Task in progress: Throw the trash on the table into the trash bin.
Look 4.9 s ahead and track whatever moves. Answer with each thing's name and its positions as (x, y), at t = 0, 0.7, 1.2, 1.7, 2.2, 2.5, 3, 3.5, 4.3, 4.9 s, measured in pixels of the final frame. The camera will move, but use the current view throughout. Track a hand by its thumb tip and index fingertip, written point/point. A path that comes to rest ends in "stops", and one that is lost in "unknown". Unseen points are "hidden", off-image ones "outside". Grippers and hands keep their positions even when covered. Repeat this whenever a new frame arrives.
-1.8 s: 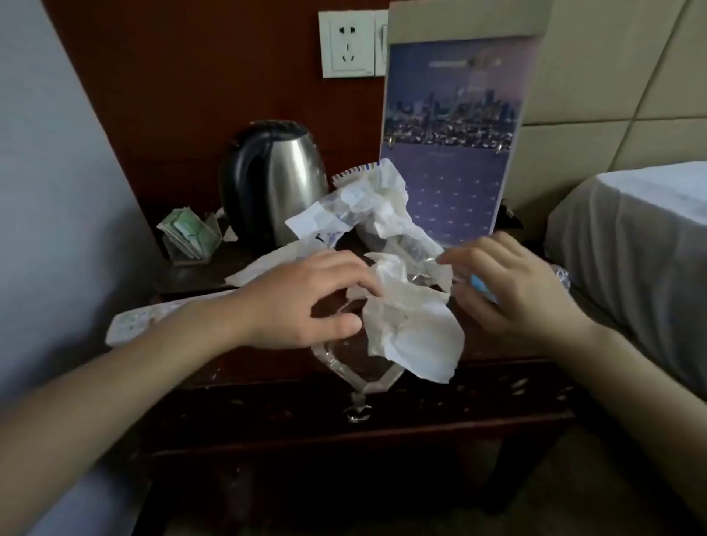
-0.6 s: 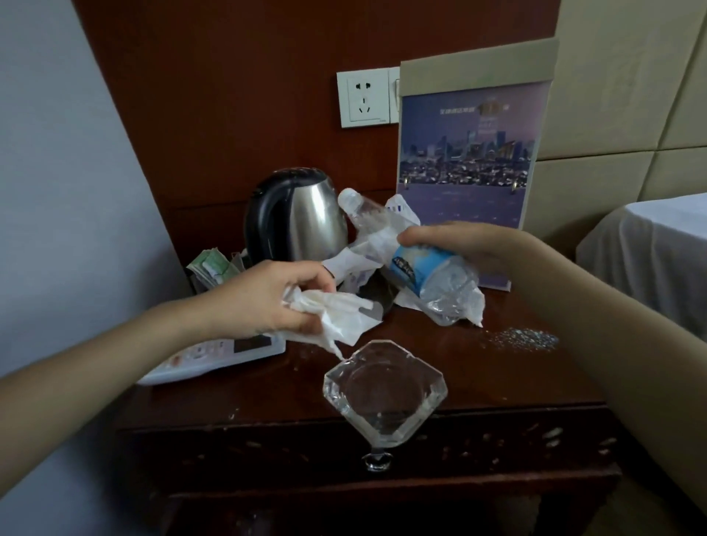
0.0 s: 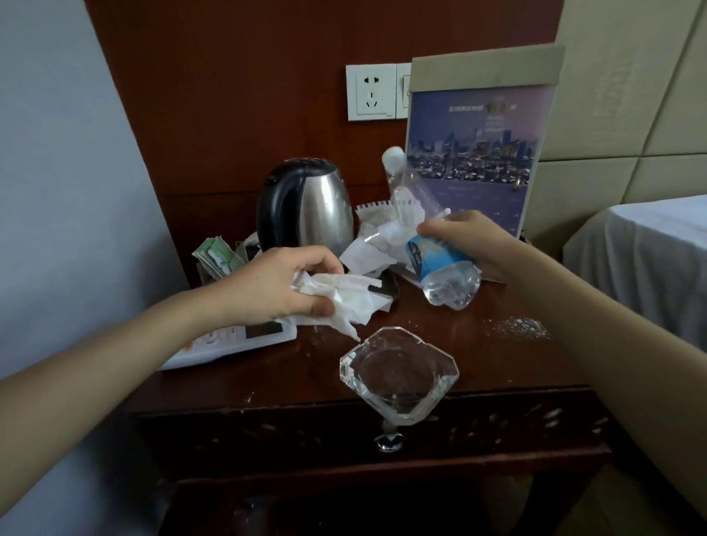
crumpled white tissue: (342, 300) outside outside outside hidden hidden hidden hidden hidden hidden
blue-label plastic bottle with tissue: (431, 241) outside outside outside stops
clear plastic wrapper with striped edge: (376, 235) (376, 235) (376, 235) (376, 235) (376, 235) (376, 235) (382, 200) (342, 181) (236, 233) (264, 267)
white-label clear bottle with tissue: (436, 271) (436, 271) (436, 271) (436, 271) (436, 271) (436, 271) (435, 250) (408, 270) (327, 259) (324, 236)
flat white paper tissue: (322, 297) (322, 297) (322, 297) (322, 297) (322, 297) (322, 297) (322, 297) (322, 297) (164, 321) (178, 310)
left hand: (347, 309)/(347, 286) outside outside outside (403, 334)/(419, 300) (390, 279)/(398, 226) (367, 244)/(377, 226) (314, 222)/(334, 191) (196, 307)/(211, 278) (186, 302)/(189, 286)
right hand: (413, 230)/(424, 239) outside/(676, 472) outside outside (472, 344)/(454, 323) (402, 272)/(417, 216) (425, 280)/(451, 226) (409, 285)/(406, 255) (345, 283)/(332, 269) (362, 260)/(336, 247)

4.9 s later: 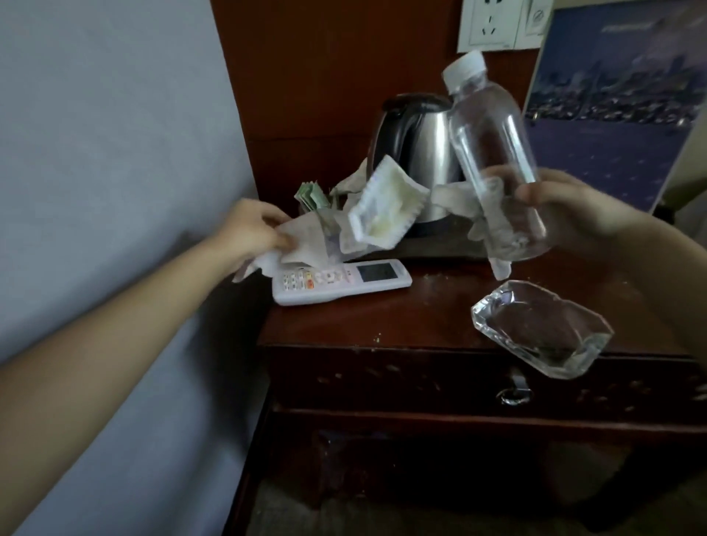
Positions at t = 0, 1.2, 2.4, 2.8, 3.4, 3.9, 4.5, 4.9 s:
clear plastic wrapper with striped edge: (370, 212) outside outside stops
white-label clear bottle with tissue: (497, 166) outside outside stops
flat white paper tissue: (282, 252) outside outside stops
crumpled white tissue wad: hidden hidden hidden (361, 64) (364, 167) (345, 131) (338, 131) (309, 135)
steel electric kettle: (418, 155) (418, 155) (418, 155) (418, 155) (418, 155) (411, 148) (454, 156) (458, 164)
left hand: (296, 244)/(297, 227) outside (569, 213)/(568, 241) (345, 78)/(351, 103) (365, 186)/(363, 183) (342, 152)/(340, 152) (336, 158)/(336, 157) (303, 163)/(307, 158)
right hand: (510, 201)/(471, 188) outside (655, 232)/(599, 244) (408, 66)/(387, 74) (356, 112)/(366, 132) (381, 123)/(440, 101) (474, 118)/(480, 84) (337, 182)/(336, 174)

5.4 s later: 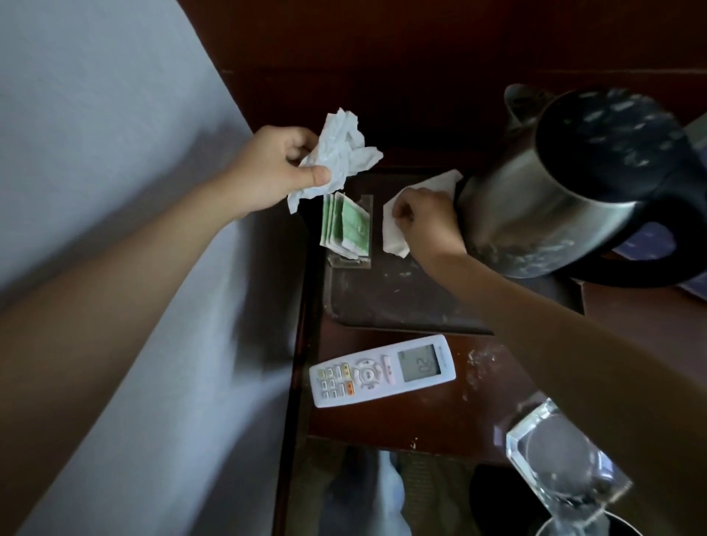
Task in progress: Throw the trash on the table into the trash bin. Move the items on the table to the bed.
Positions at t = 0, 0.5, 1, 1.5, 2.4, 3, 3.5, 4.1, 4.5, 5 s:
crumpled white tissue wad: (337, 157) (447, 310) outside outside outside hidden hidden hidden hidden hidden
small white tissue piece: (414, 208) (503, 354) outside outside hidden hidden hidden hidden hidden hidden
glass ashtray: (567, 462) (567, 462) (567, 462) (567, 462) (567, 462) (592, 459) outside outside hidden hidden
purple desk calendar: (679, 243) (679, 243) (679, 243) (679, 243) (679, 243) (679, 243) outside outside hidden hidden
left hand: (327, 175)/(330, 156) (411, 302)/(420, 260) outside outside outside (581, 496)/(622, 400) (698, 522)/outside outside unknown
right hand: (409, 215)/(397, 217) (516, 347)/(503, 331) outside outside outside outside outside outside outside unknown

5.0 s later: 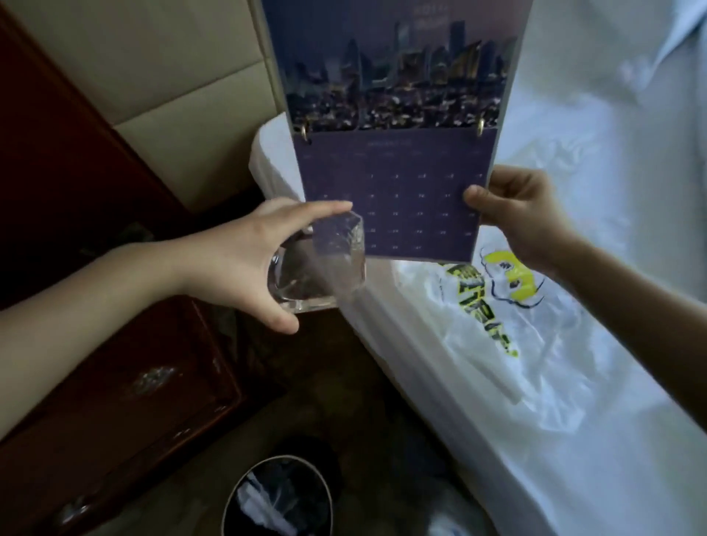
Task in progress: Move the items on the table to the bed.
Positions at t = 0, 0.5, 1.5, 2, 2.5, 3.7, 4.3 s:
glass ashtray: (317, 262) (487, 235) (495, 248) (492, 242) stops
purple desk calendar: (392, 127) (619, 143) (593, 193) (611, 204) stops
left hand: (299, 333)/(356, 203) (457, 257)/(540, 204) (486, 248)/(511, 228) (363, 323)/(383, 280) (63, 458)/(62, 404) outside outside
right hand: (457, 187)/(446, 177) (654, 193)/(643, 179) (612, 260)/(618, 242) (439, 329)/(432, 303) (147, 434)/(133, 394) outside outside

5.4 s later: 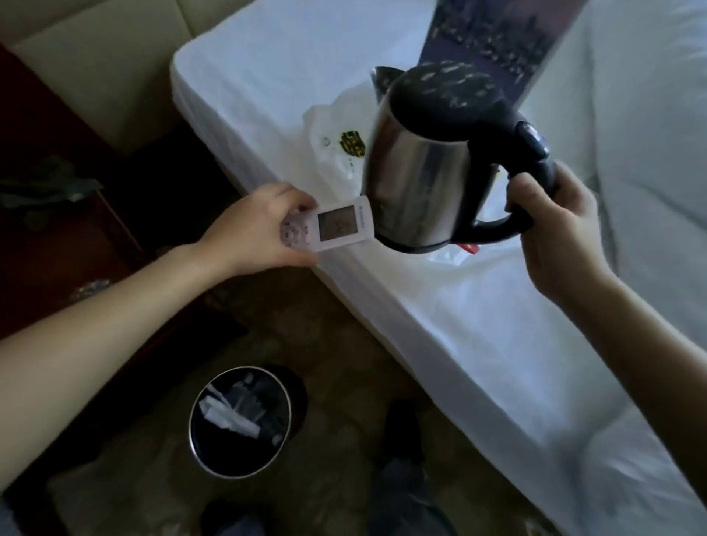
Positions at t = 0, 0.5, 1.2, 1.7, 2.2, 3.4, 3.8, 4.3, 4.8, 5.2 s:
steel electric kettle: (442, 160) (525, 160) (511, 162) (539, 156) stops
white remote control: (315, 229) (438, 176) (433, 193) (416, 201) (416, 201) (416, 201) (416, 201) (416, 201) (416, 201) hidden
dark brown tray: outside outside outside outside outside outside outside outside (165, 333) (367, 289)
clear holder with green packets: outside outside outside outside outside outside outside outside outside (254, 285)
left hand: (322, 259)/(314, 206) (442, 198)/(425, 170) (437, 199)/(424, 179) (343, 304)/(340, 277) (9, 449)/(17, 397) outside outside outside outside (282, 323)/(264, 217)
right hand: (510, 183)/(515, 185) (609, 169)/(625, 171) (592, 189)/(611, 154) (389, 297)/(378, 272) (73, 416)/(62, 381) outside outside outside (226, 301)/(213, 270) (488, 276)/(475, 245)

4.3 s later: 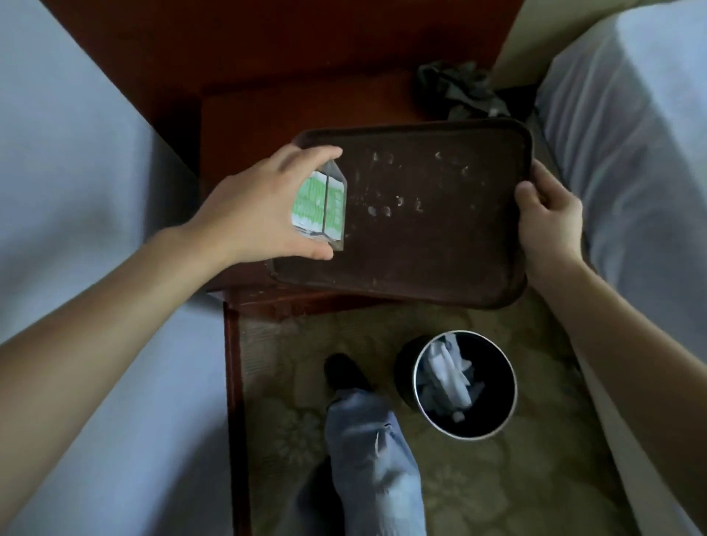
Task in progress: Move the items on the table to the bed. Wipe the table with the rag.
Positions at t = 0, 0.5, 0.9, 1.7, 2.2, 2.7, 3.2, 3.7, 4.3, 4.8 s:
dark brown tray: (400, 213) (631, 296) outside outside outside outside outside hidden hidden hidden
clear holder with green packets: (319, 204) (689, 283) outside outside outside outside outside hidden hidden hidden
dark green rag: (458, 92) (458, 92) (458, 92) (458, 92) (458, 92) (458, 92) (458, 92) (458, 92) (447, 88) (434, 97)
left hand: (332, 252)/(338, 145) (612, 323)/(674, 200) outside outside outside outside (621, 256)/(622, 230) (413, 177)/(411, 145) (376, 151)/(387, 119) (363, 150)/(382, 121)
right hand: (523, 185)/(519, 149) outside outside outside outside outside outside/(695, 252) (501, 177)/(500, 148) (427, 110)/(427, 77) (415, 94)/(415, 90)

